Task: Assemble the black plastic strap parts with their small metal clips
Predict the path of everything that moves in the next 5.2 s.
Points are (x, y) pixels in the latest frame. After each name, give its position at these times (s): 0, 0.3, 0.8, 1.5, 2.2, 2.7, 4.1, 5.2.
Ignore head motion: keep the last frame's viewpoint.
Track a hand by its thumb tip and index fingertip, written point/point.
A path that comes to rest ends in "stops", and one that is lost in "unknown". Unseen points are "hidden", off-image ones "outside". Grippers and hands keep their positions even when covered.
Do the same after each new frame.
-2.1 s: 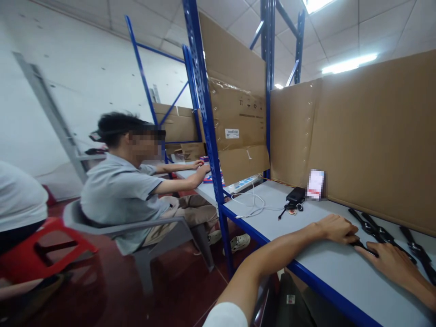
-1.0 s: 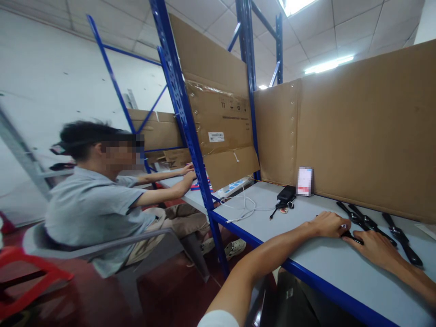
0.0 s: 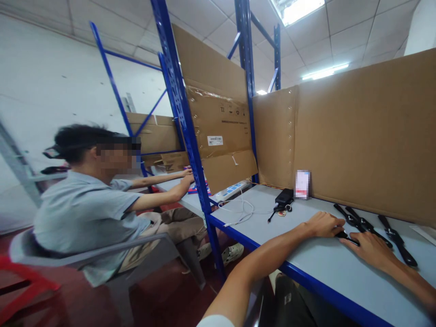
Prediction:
left hand: (343, 230)/(340, 228) (342, 233)/(338, 231) (339, 231)/(342, 231) (338, 229)/(332, 234) (339, 234)/(341, 234) (338, 228)/(342, 230) (336, 225)/(337, 227) (335, 231)/(336, 233)

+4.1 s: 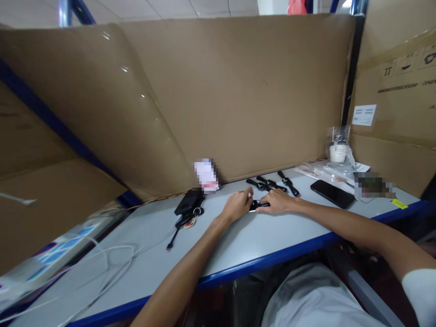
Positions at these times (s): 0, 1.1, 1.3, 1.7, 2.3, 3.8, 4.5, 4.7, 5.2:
black strap watch with metal case: (255, 204) (255, 206) (255, 206) (253, 205) (246, 217) (224, 206) stops
black strap watch with metal case: (260, 185) (260, 185) (260, 185) (260, 185) (260, 185) (261, 204) stops
left hand: (251, 197)/(253, 197) (252, 203)/(253, 203) (249, 199)/(254, 199) (241, 194)/(245, 190) (243, 191)/(246, 192) (261, 203)/(256, 207) (257, 204)/(250, 211) (258, 204)/(248, 214) (256, 200)/(248, 211)
right hand: (256, 210)/(265, 208) (261, 201)/(265, 206) (262, 201)/(265, 206) (256, 211)/(265, 205) (253, 220)/(257, 206) (265, 207)/(267, 205) stops

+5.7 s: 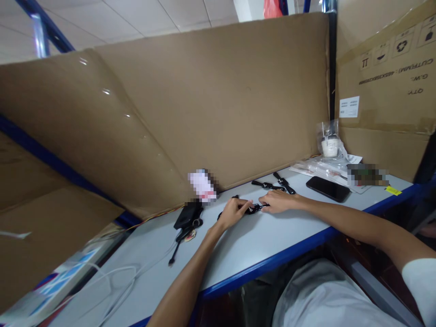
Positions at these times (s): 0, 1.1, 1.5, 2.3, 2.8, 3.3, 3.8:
black strap watch with metal case: (256, 207) (256, 205) (253, 203) (254, 201) stops
left hand: (252, 201)/(250, 212) (253, 201)/(250, 211) (250, 199)/(244, 212) (252, 202)/(247, 204) (252, 205)/(251, 208) (249, 202)/(248, 208) (250, 204)/(253, 201)
right hand: (263, 210)/(265, 208) (263, 208)/(265, 205) (266, 203)/(258, 200) stops

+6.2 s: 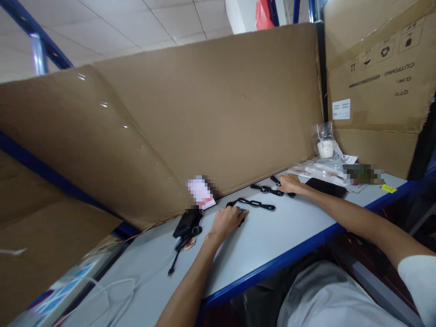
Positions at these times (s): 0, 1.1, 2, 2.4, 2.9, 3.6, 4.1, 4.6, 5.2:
black strap watch with metal case: (280, 184) (259, 210) stops
left hand: (247, 211)/(237, 217) (258, 212)/(254, 214) (258, 213)/(253, 222) (259, 212)/(251, 222) unknown
right hand: (277, 188)/(283, 186) (259, 217)/(259, 206) (261, 218)/(269, 215) stops

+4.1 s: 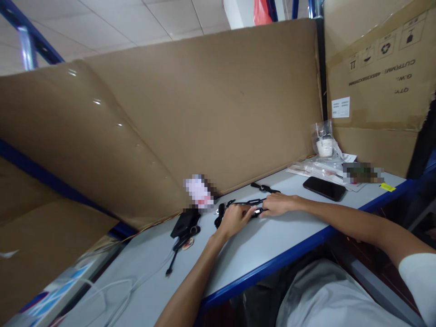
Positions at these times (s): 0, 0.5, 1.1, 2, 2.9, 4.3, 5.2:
black strap watch with metal case: (249, 202) (249, 202) (249, 202) (249, 202) (250, 202) (254, 195) (255, 194)
black strap watch with metal case: (264, 188) (264, 188) (264, 188) (264, 188) (265, 188) (270, 174) (256, 206)
black strap watch with metal case: (258, 210) (258, 210) (258, 210) (257, 200) (269, 194) stops
left hand: (256, 206)/(249, 221) (256, 206)/(254, 216) (256, 212)/(254, 216) (255, 209)/(252, 208) (243, 205)/(243, 199) (252, 204)/(254, 190) (253, 209)/(251, 216)
right hand: (260, 217)/(268, 213) (260, 217)/(267, 212) (261, 216)/(268, 212) (262, 201)/(264, 199) (272, 189)/(273, 185) (276, 179)/(276, 177) (261, 209)/(261, 208)

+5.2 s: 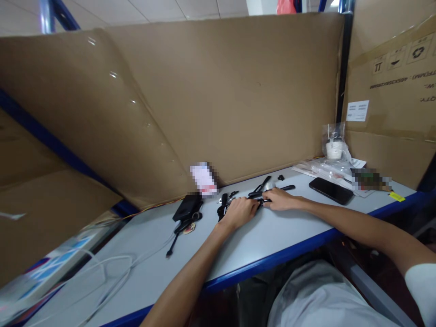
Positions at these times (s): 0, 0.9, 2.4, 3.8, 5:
left hand: (257, 203)/(254, 210) (252, 206)/(256, 204) (254, 206)/(255, 209) (254, 199)/(250, 204) (254, 201)/(254, 200)

